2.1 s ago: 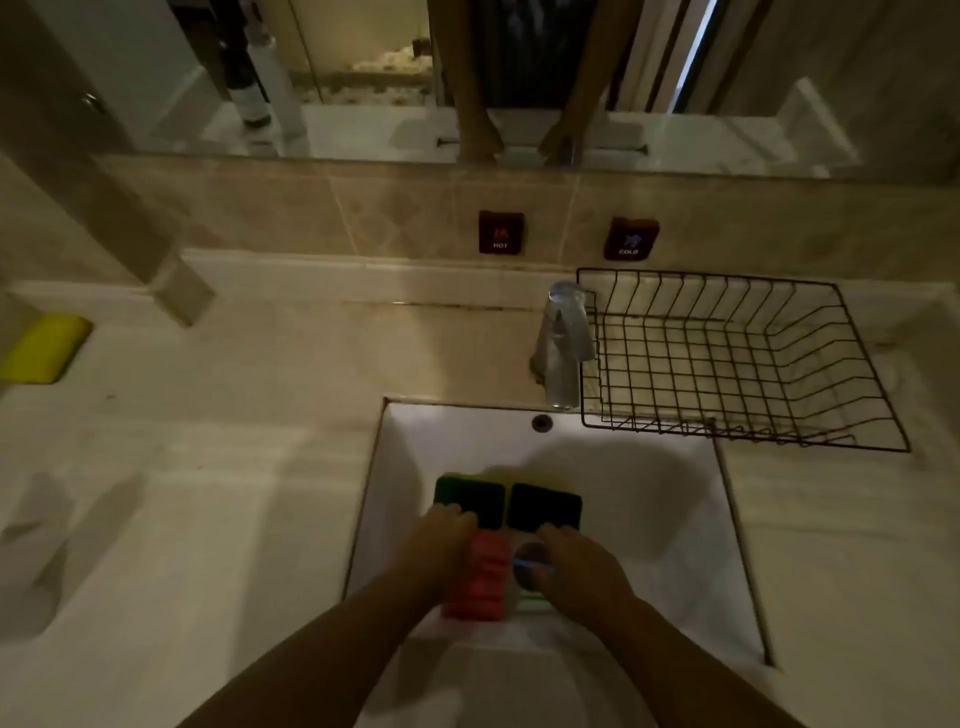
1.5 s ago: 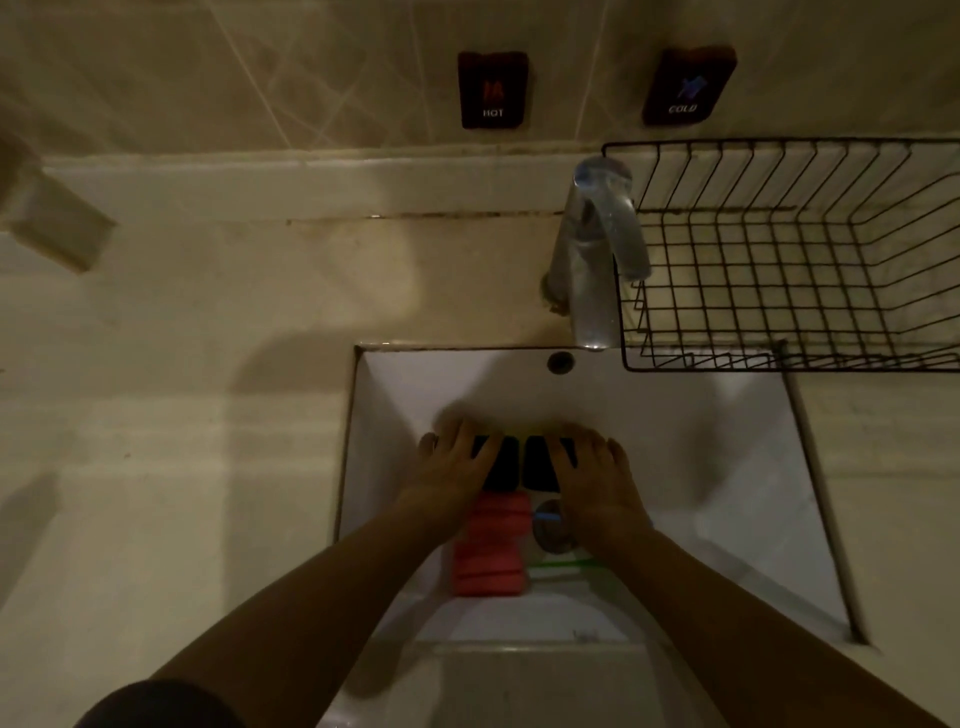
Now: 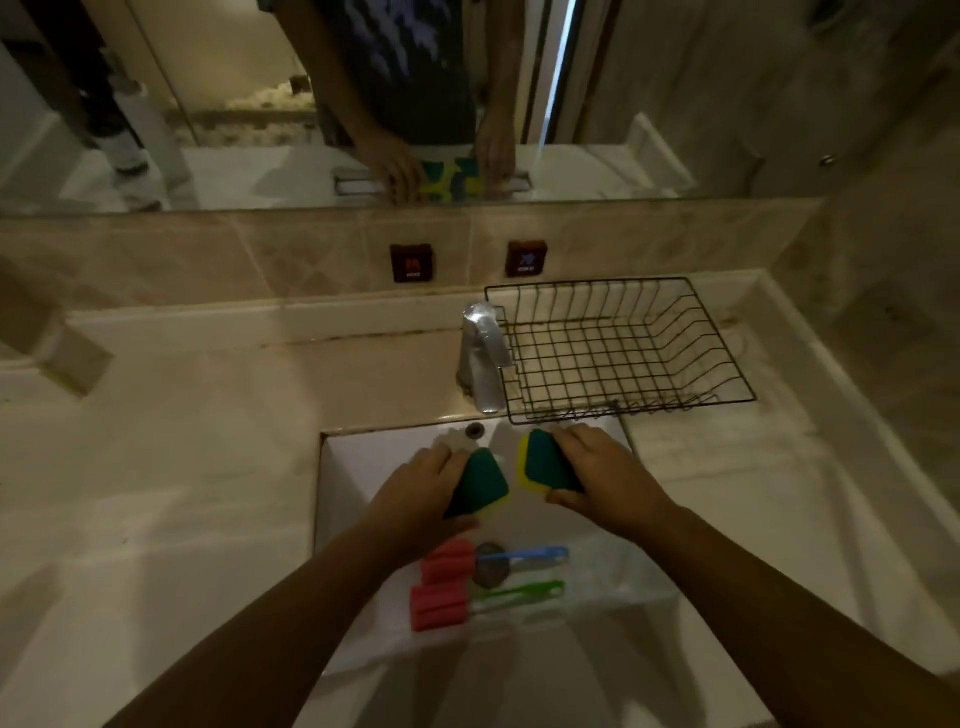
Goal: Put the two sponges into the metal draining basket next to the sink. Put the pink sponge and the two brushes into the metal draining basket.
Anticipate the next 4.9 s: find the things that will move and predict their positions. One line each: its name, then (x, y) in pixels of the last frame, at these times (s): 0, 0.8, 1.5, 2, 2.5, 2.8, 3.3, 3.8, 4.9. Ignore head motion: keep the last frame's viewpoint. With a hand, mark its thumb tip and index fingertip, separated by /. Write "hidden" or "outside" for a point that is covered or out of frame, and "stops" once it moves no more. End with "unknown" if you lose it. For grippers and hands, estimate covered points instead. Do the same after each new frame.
green and yellow sponge: (475, 483) (581, 350) (557, 341) (553, 333) (553, 333) (551, 333) stops
green and yellow sponge: (550, 462) (634, 346) (596, 337) (596, 331) (596, 329) (592, 329) (592, 330) (605, 334) (605, 334)
left hand: (479, 524)/(471, 447) (578, 374)/(573, 322) (550, 360)/(552, 321) (544, 356)/(546, 313) (543, 351)/(547, 313) (543, 354)/(547, 314) (546, 357)/(546, 316) (585, 347)/(572, 329) (465, 585)/(448, 566)
right hand: (543, 497)/(549, 422) (629, 368)/(628, 316) (601, 355)/(593, 322) (602, 349)/(591, 325) (600, 351)/(591, 324) (599, 350)/(589, 325) (600, 349)/(588, 324) (606, 344)/(602, 323) (537, 579)/(545, 559)

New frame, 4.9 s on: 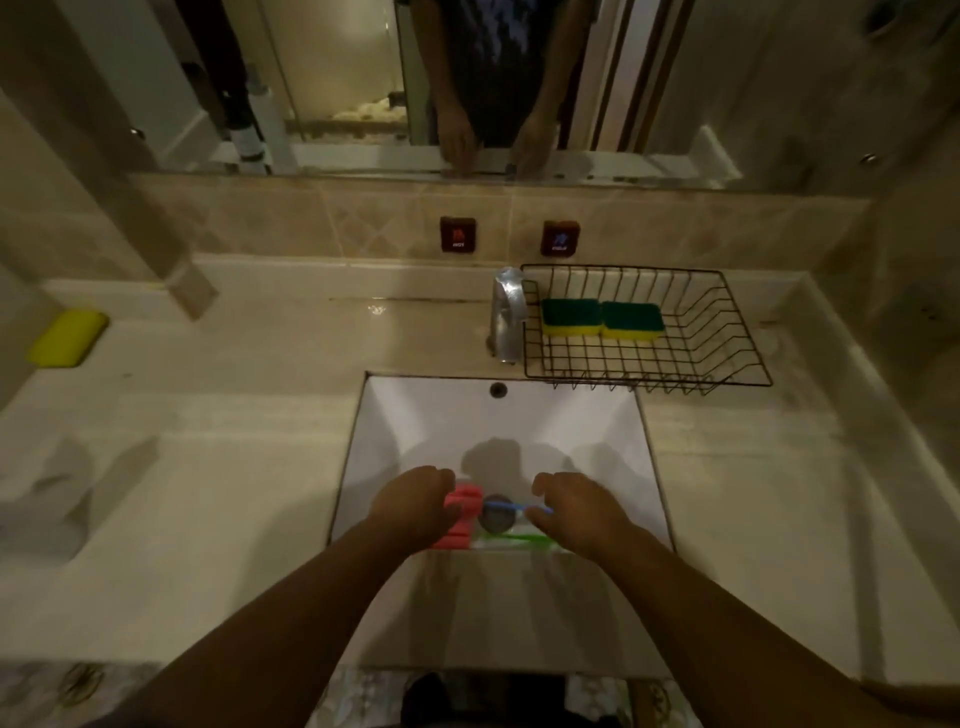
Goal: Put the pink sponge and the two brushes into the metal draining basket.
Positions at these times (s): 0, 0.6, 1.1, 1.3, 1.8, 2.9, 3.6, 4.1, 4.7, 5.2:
pink sponge brush with blue handle: (485, 503) (485, 503) (488, 510) (488, 510) (495, 509) (652, 398) (617, 340) (601, 346) stops
pink sponge brush with green handle: (480, 536) (480, 536) (469, 529) (470, 532) (474, 527) (638, 425) (622, 347) (612, 357) (608, 365) (605, 367)
left hand: (461, 498)/(450, 485) (465, 524)/(478, 515) (468, 533)/(472, 513) (465, 541)/(463, 516) (464, 540)/(466, 512) (612, 428)/(618, 414) (607, 356)/(618, 332) (597, 360)/(599, 348) (595, 366)/(597, 355) (590, 368)/(595, 355)
right hand: (524, 506)/(536, 495) (520, 516)/(525, 502) (499, 512)/(500, 500) (494, 513)/(494, 507) (512, 504)/(521, 504) (679, 404)/(698, 409) (639, 338)/(648, 339) (629, 342)/(626, 343) (623, 346)/(617, 348) (622, 344)/(620, 349)

